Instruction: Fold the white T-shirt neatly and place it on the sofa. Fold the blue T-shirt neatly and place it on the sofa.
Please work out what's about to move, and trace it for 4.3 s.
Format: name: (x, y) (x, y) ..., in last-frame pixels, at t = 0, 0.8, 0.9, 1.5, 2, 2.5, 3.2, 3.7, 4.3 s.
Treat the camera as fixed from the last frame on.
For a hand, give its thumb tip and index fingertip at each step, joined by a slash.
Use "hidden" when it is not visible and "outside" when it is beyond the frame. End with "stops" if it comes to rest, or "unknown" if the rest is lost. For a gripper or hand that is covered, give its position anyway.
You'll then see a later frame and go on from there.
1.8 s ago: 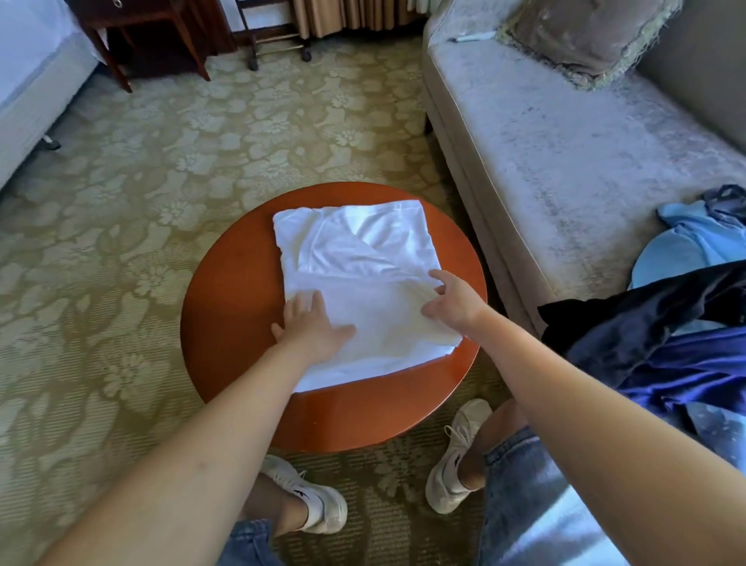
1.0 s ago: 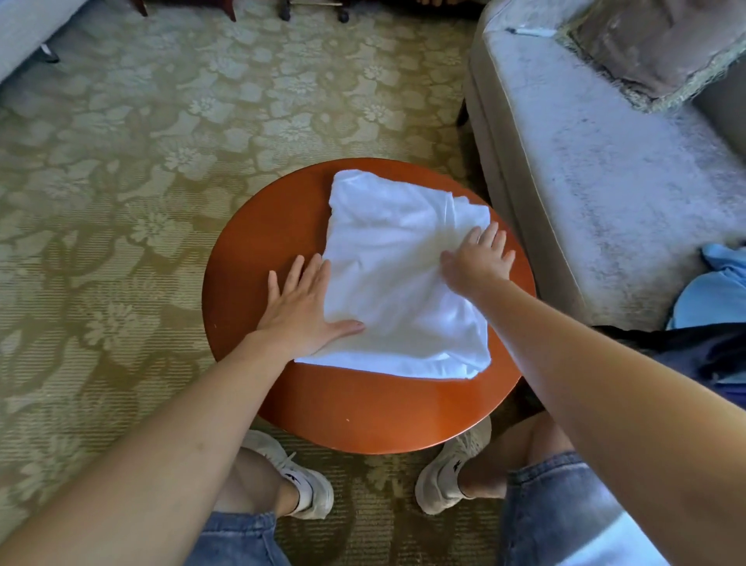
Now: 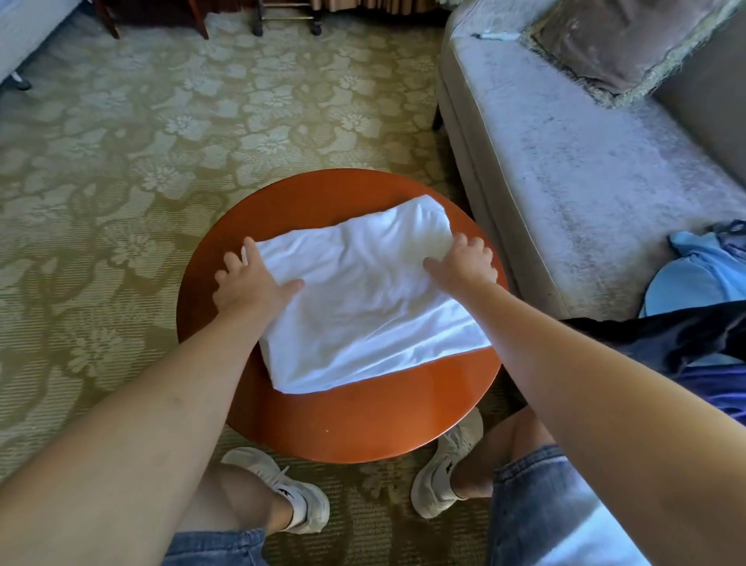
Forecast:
white T-shirt: (364, 298) (364, 304) (370, 303) (593, 323) outside outside outside stops
blue T-shirt: (717, 391) (717, 391) (717, 391) (717, 391) (717, 391) (717, 391) (717, 391) (717, 391) outside
left hand: (304, 280)/(245, 238) (269, 292)/(275, 278) (282, 284)/(285, 271) (549, 281)/(558, 231) outside outside outside (699, 312)/(672, 269) (710, 301)/(658, 276)
right hand: (429, 257)/(460, 238) (446, 271)/(442, 238) (457, 273)/(451, 246) outside outside outside outside outside outside

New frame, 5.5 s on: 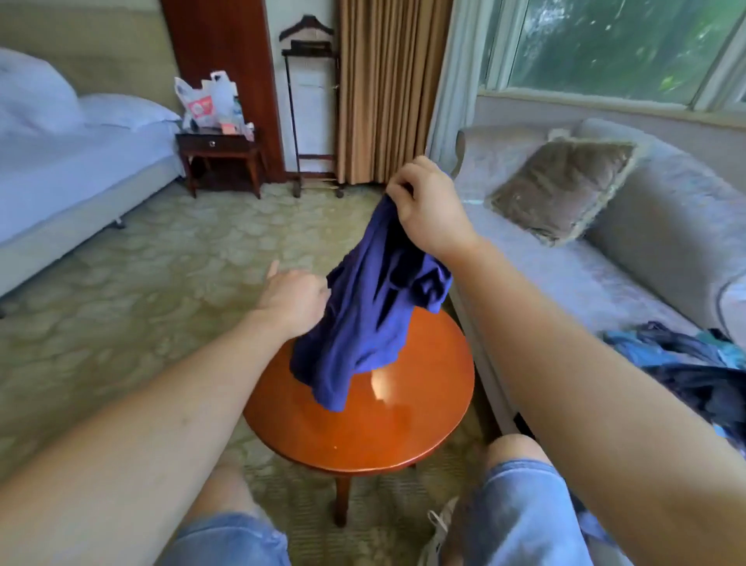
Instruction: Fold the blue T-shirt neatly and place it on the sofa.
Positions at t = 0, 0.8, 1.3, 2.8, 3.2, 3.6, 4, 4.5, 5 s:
blue T-shirt: (367, 303) (379, 347) (378, 346) (396, 362) (408, 348) (395, 336) (386, 332) (371, 281) (357, 298)
left hand: (330, 287)/(319, 287) (371, 393)/(368, 363) (383, 367)/(375, 365) (380, 275)/(374, 265) (387, 299)/(377, 310) (350, 273)/(350, 282) (312, 264)/(304, 253) (212, 80)/(216, 91) outside
right hand: (397, 185)/(396, 197) (389, 389)/(387, 380) (392, 396)/(389, 405) (395, 313)/(405, 331) (432, 342)/(453, 344) (424, 303)/(440, 318) (432, 280)/(435, 289) (485, 131)/(486, 146) outside/(524, 11)

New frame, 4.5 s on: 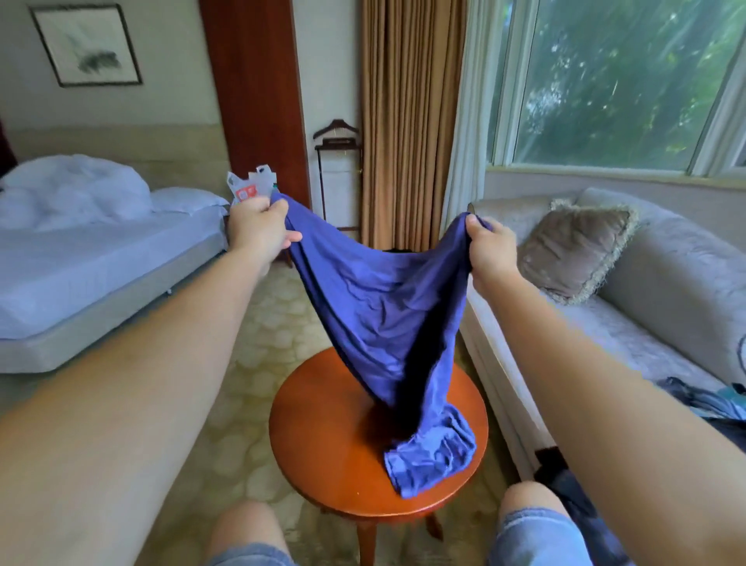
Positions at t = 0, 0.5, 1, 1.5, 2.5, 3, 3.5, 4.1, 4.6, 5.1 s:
blue T-shirt: (385, 333) (374, 347) (359, 280) (370, 260) (382, 448) (375, 425) (375, 422) (384, 424) stops
left hand: (278, 201)/(280, 209) (257, 136)/(264, 141) (285, 141)/(289, 150) (273, 204)/(268, 204) (315, 457)/(283, 479) (358, 417)/(346, 394) (358, 429)/(342, 410) (365, 446)/(351, 432) (298, 404)/(282, 393) (288, 401)/(257, 387)
right hand: (466, 221)/(465, 233) (475, 133)/(478, 152) (425, 146)/(419, 152) (463, 209)/(462, 213) (483, 459)/(498, 471) (386, 422)/(399, 398) (391, 433)/(406, 409) (403, 447)/(423, 430) (328, 416)/(339, 394) (335, 416)/(346, 396)

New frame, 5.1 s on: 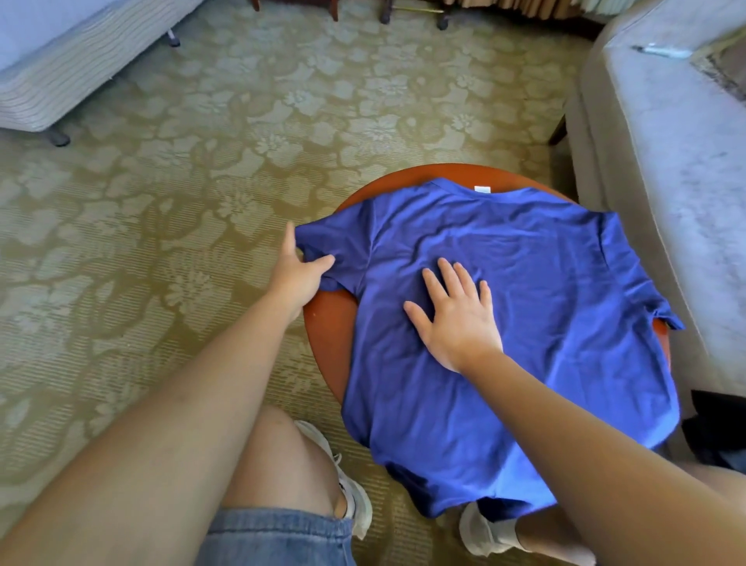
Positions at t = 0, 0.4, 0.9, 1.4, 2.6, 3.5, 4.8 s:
left hand: (333, 257)/(285, 224) (323, 241)/(290, 210) (328, 237)/(324, 221) (302, 224)/(254, 205) (323, 232)/(298, 187) (331, 226)/(314, 148) (383, 272)/(372, 225)
right hand: (410, 301)/(429, 266) (410, 300)/(429, 265) (410, 301)/(429, 266) (411, 302)/(429, 267) (415, 301)/(435, 264) (393, 313)/(420, 268) (424, 319)/(451, 269)

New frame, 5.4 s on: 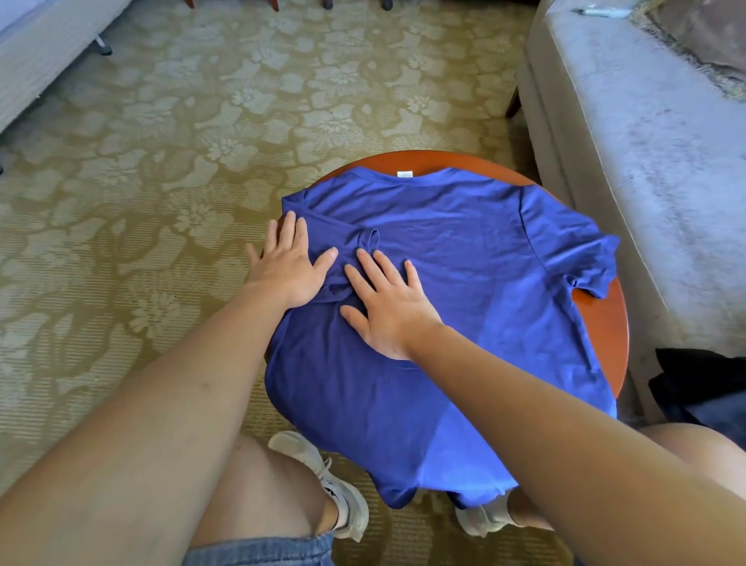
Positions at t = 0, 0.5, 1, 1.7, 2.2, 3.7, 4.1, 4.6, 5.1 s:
blue T-shirt: (437, 315) (440, 324) (431, 319) (431, 321) (423, 322) (451, 348) (456, 339) (438, 294) (436, 301)
left hand: (332, 247)/(298, 217) (414, 259)/(385, 222) (508, 274)/(480, 237) (443, 249)/(420, 220) (379, 259)/(342, 229) (323, 359)/(289, 296) (322, 258)/(316, 224) (328, 290)/(286, 238) (305, 353)/(265, 315)
right hand: (345, 305)/(351, 261) (506, 286)/(526, 249) (590, 253)/(611, 232) (503, 266)/(490, 214) (479, 267)/(502, 239) (612, 372)/(600, 357) (619, 271)/(593, 237) (579, 295)/(585, 266) (589, 369)/(593, 366)

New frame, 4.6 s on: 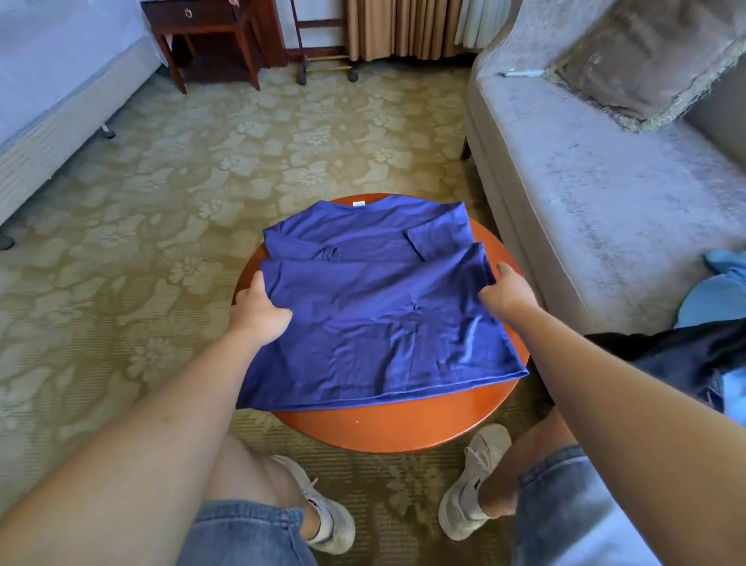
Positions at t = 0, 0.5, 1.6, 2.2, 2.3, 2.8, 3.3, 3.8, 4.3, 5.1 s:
blue T-shirt: (379, 303) (372, 307) (388, 297) (380, 326) (381, 342) (384, 411) (389, 337) (380, 288) (380, 308) (381, 296)
left hand: (290, 308)/(255, 270) (271, 358)/(238, 332) (277, 307)/(281, 273) (221, 285)/(233, 275) (205, 288)/(219, 278) (171, 371)/(189, 358) (182, 251)/(193, 249) (232, 194)/(236, 195) (258, 220)/(252, 220) (313, 311)/(281, 288)
right hand: (489, 294)/(496, 271) (499, 351)/(504, 349) (522, 302)/(514, 293) (553, 271)/(530, 284) (562, 274)/(538, 287) (615, 340)/(587, 350) (591, 235)/(572, 248) (506, 180)/(499, 189) (478, 207)/(470, 205) (433, 305)/(457, 282)

